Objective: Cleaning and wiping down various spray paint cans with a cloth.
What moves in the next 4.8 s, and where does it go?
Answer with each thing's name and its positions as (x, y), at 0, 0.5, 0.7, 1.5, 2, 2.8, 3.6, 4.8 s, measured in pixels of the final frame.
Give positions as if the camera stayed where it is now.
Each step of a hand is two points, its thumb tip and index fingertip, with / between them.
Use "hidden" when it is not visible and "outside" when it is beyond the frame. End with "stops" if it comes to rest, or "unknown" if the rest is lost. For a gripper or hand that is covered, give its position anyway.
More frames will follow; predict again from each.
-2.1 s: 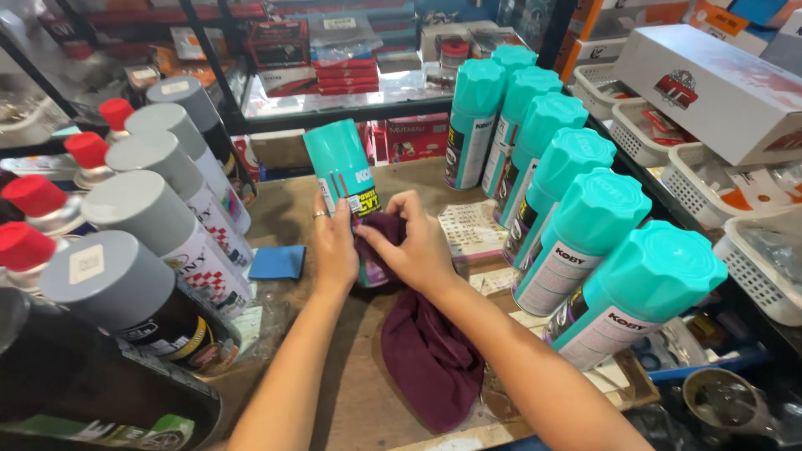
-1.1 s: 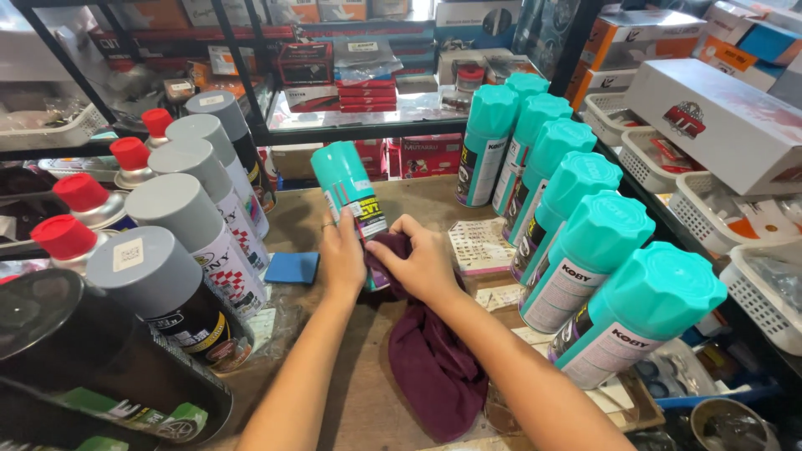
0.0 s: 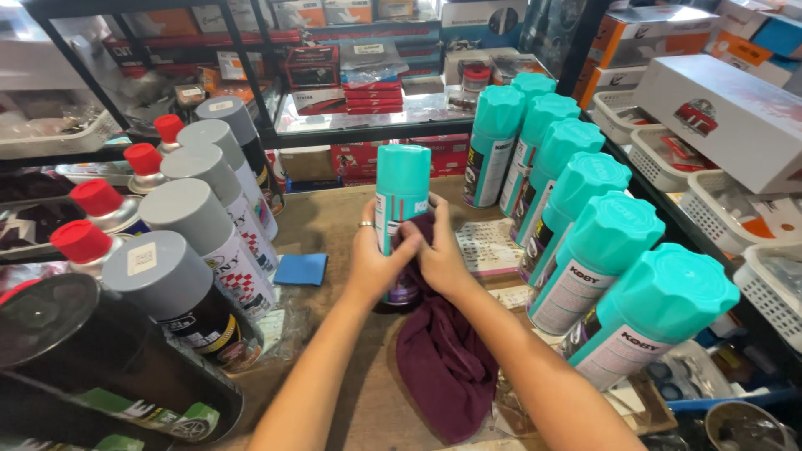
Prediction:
left hand: (424, 243)/(386, 199) (396, 228)/(374, 199) (393, 231)/(377, 200) (402, 236)/(382, 196) (397, 240)/(377, 195) (392, 242)/(377, 200) (391, 242)/(382, 201) (395, 235)/(378, 202)
right hand: (402, 226)/(417, 193) (400, 240)/(409, 197) (397, 245)/(413, 197) (402, 248)/(420, 195) (395, 250)/(415, 195) (404, 252)/(417, 200) (398, 255)/(422, 200) (393, 248)/(415, 181)

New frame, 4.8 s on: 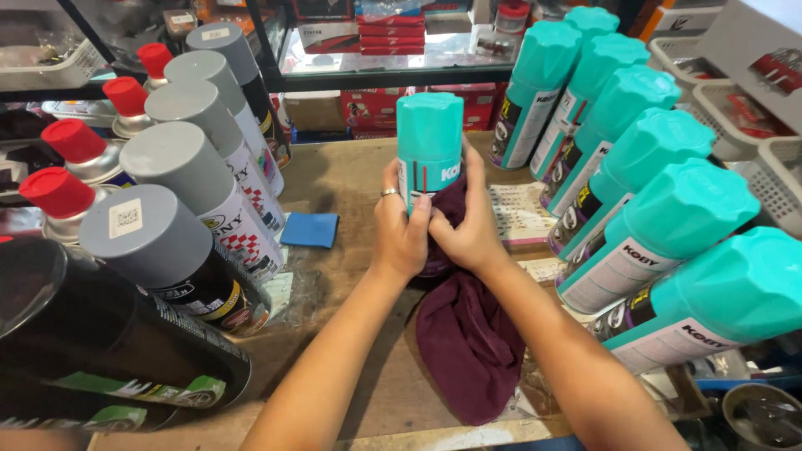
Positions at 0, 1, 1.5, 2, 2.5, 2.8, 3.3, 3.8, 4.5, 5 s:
teal spray can: (429, 183) (437, 184) (452, 187) (462, 198) (423, 180) (381, 173) (402, 181) (438, 196) (421, 194) (426, 206)
maroon cloth: (466, 326) (470, 319) (476, 309) (479, 305) (465, 324) (462, 327) (464, 326) (471, 317) (459, 321) (466, 325)
left hand: (431, 198)/(408, 157) (442, 210)/(415, 150) (457, 232)/(431, 159) (468, 253)/(443, 168) (424, 205)/(405, 154) (363, 159)/(376, 150) (378, 176)/(399, 153) (438, 199)/(429, 162) (412, 174)/(415, 167) (406, 159)/(418, 162)
right hand: (426, 213)/(456, 132) (436, 206)/(465, 138) (478, 177)/(514, 111) (539, 157)/(584, 130) (425, 196)/(470, 157) (391, 224)/(424, 164) (410, 200)/(442, 152) (467, 166)/(507, 125) (415, 194)/(475, 141) (426, 192)/(499, 133)

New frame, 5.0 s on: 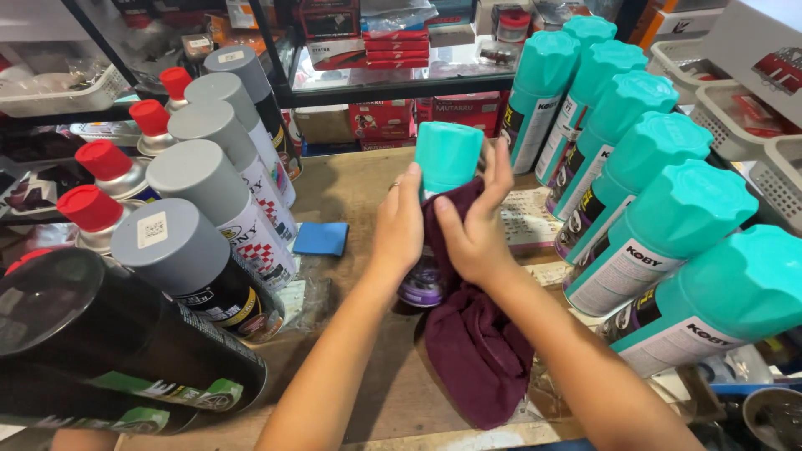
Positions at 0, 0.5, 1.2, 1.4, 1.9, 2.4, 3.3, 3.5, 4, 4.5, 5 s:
teal spray can: (436, 213) (374, 203) (404, 204) (372, 202) (362, 203) (436, 213) (388, 201) (398, 207) (415, 213) (391, 206) (435, 216)
left hand: (416, 169)/(427, 171) (331, 164)/(357, 170) (358, 160)/(380, 154) (322, 173)/(353, 172) (315, 177)/(345, 177) (406, 182)/(431, 172) (352, 169)/(372, 169) (360, 161)/(387, 164) (375, 159)/(388, 170) (352, 168)/(370, 176) (401, 176)/(408, 168)
right hand: (436, 200)/(505, 143) (388, 249)/(411, 183) (411, 220)/(448, 161) (387, 254)/(407, 180) (385, 273)/(396, 173) (435, 194)/(510, 132) (381, 260)/(421, 167) (387, 236)/(434, 159) (408, 215)/(469, 145) (386, 249)/(413, 162) (427, 197)/(492, 139)

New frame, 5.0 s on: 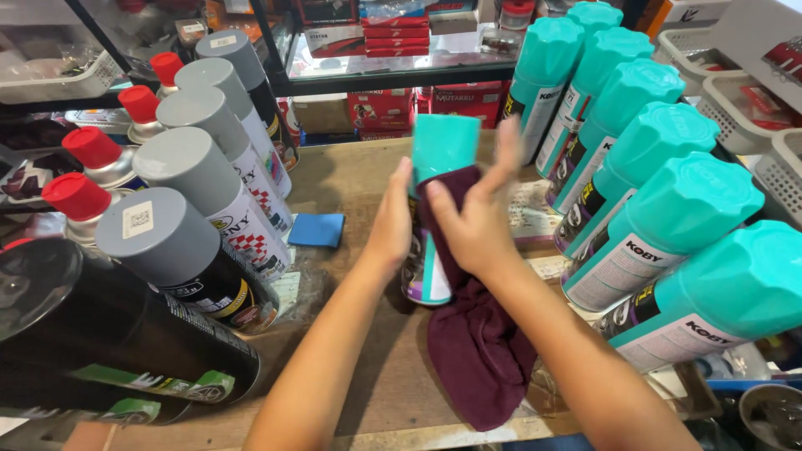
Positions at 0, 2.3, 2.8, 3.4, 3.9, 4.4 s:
teal spray can: (437, 207) (444, 213) (448, 214) (463, 212) (435, 205) (433, 208)
maroon cloth: (479, 321) (496, 300) (497, 307) (498, 300) (492, 332) (494, 322)
left hand: (403, 165)/(411, 158) (452, 191)/(440, 190) (460, 188)/(450, 181) (469, 195)/(457, 172) (417, 175)/(427, 174) (409, 167)/(422, 161)

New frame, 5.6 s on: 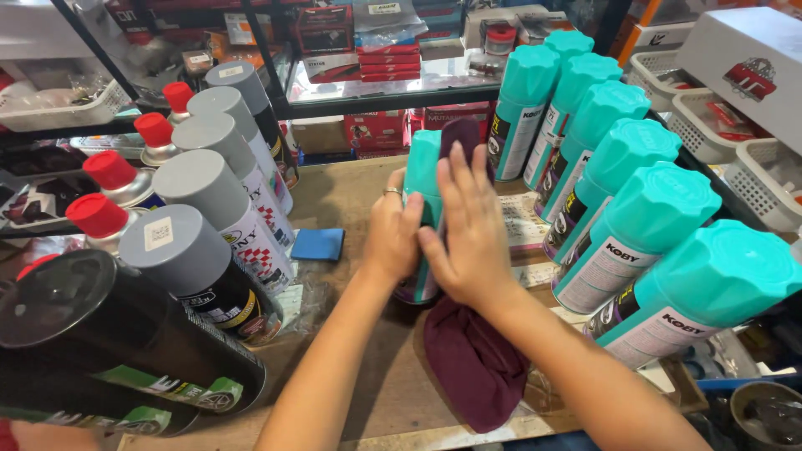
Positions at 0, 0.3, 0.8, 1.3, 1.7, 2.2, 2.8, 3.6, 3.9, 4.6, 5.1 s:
teal spray can: (426, 215) (416, 210) (426, 215) (386, 199) (410, 213) (420, 223) (435, 227) (385, 212) (368, 216) (425, 232) (386, 228)
maroon cloth: (474, 332) (472, 332) (473, 331) (461, 316) (469, 333) (466, 339) (466, 332) (468, 311) (467, 325) (469, 338) (466, 337)
left hand: (419, 198)/(416, 170) (405, 187)/(401, 169) (428, 197)/(421, 170) (363, 173)/(369, 166) (407, 188)/(403, 169) (413, 189)/(418, 184) (441, 204)/(434, 181) (333, 177)/(371, 180) (319, 172)/(350, 176) (384, 183)/(402, 176) (326, 181)/(359, 177)
right hand: (417, 232)/(437, 163) (411, 237)/(420, 172) (424, 223)/(449, 154) (375, 268)/(378, 205) (414, 235)/(418, 172) (426, 234)/(430, 171) (441, 249)/(443, 159) (383, 286)/(368, 234) (399, 259)/(368, 267) (435, 224)/(435, 177) (398, 242)/(378, 212)

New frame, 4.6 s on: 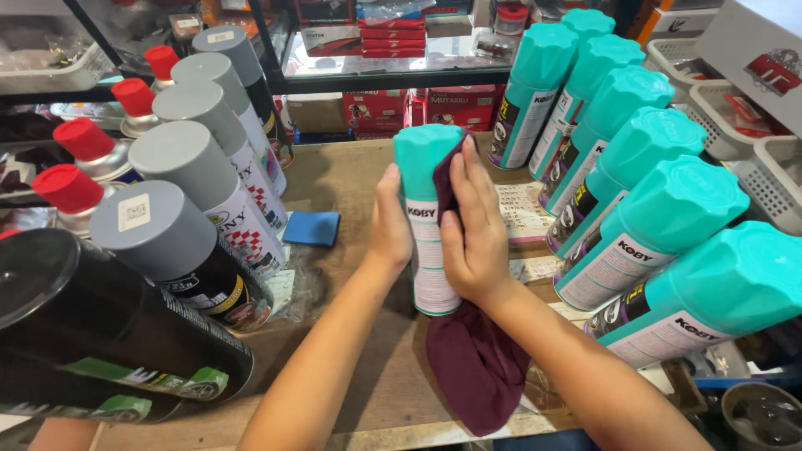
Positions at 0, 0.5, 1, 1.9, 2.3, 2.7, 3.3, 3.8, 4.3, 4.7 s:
teal spray can: (431, 219) (389, 214) (397, 204) (441, 222) (372, 209) (397, 200) (377, 205) (408, 210) (442, 229) (411, 203)
maroon cloth: (476, 333) (472, 331) (479, 336) (484, 311) (477, 311) (481, 314) (472, 302) (471, 319) (482, 337) (480, 312)
left hand: (391, 165)/(409, 159) (329, 162)/(363, 159) (347, 170)/(357, 154) (417, 179)/(448, 173) (307, 155)/(340, 161) (349, 164)/(362, 149) (319, 173)/(338, 159) (361, 165)/(397, 163) (409, 178)/(443, 174) (386, 169)/(397, 148)
right hand: (445, 211)/(448, 160) (404, 228)/(384, 196) (406, 275)/(404, 178) (414, 278)/(440, 163) (355, 343)/(367, 248) (367, 298)/(407, 209) (357, 345)/(375, 249) (370, 288)/(404, 198) (444, 259)/(461, 154) (406, 314)/(406, 204)

